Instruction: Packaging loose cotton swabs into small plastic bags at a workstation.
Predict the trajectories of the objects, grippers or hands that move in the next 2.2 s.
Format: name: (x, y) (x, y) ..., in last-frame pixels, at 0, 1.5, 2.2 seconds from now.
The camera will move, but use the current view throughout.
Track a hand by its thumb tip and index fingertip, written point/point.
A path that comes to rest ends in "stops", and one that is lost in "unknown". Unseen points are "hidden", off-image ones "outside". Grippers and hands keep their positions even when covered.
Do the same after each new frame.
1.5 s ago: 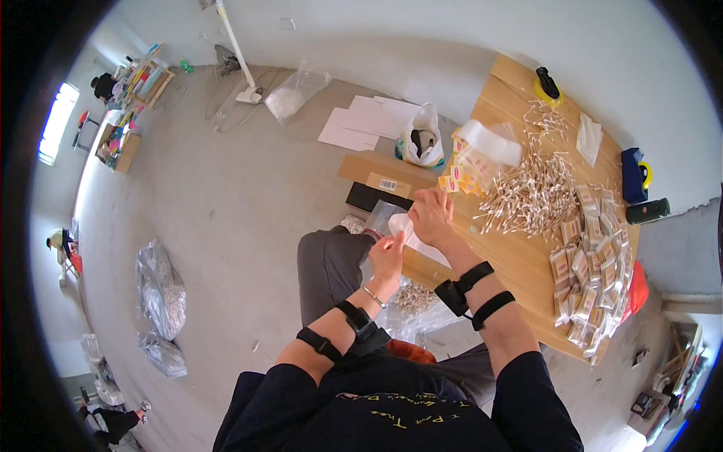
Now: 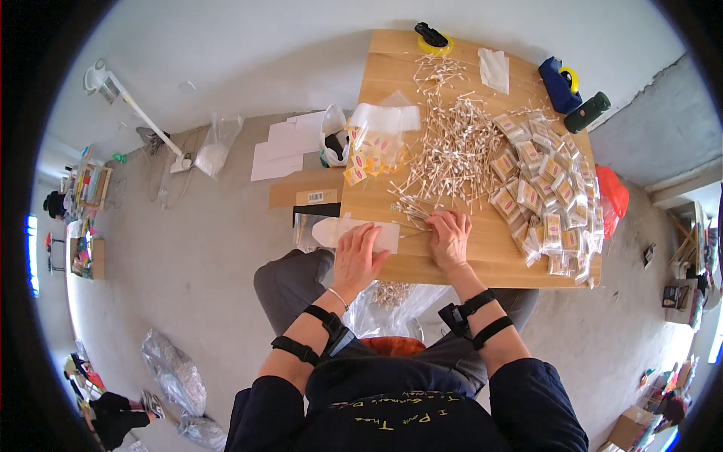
small bunch of cotton swabs: (419, 215) (405, 228) (404, 236)
left hand: (382, 252)/(377, 228) (388, 245)/(392, 237) (389, 244)/(393, 230)
right hand: (435, 228)/(431, 221) (437, 221)/(438, 213) (417, 237)/(415, 227)

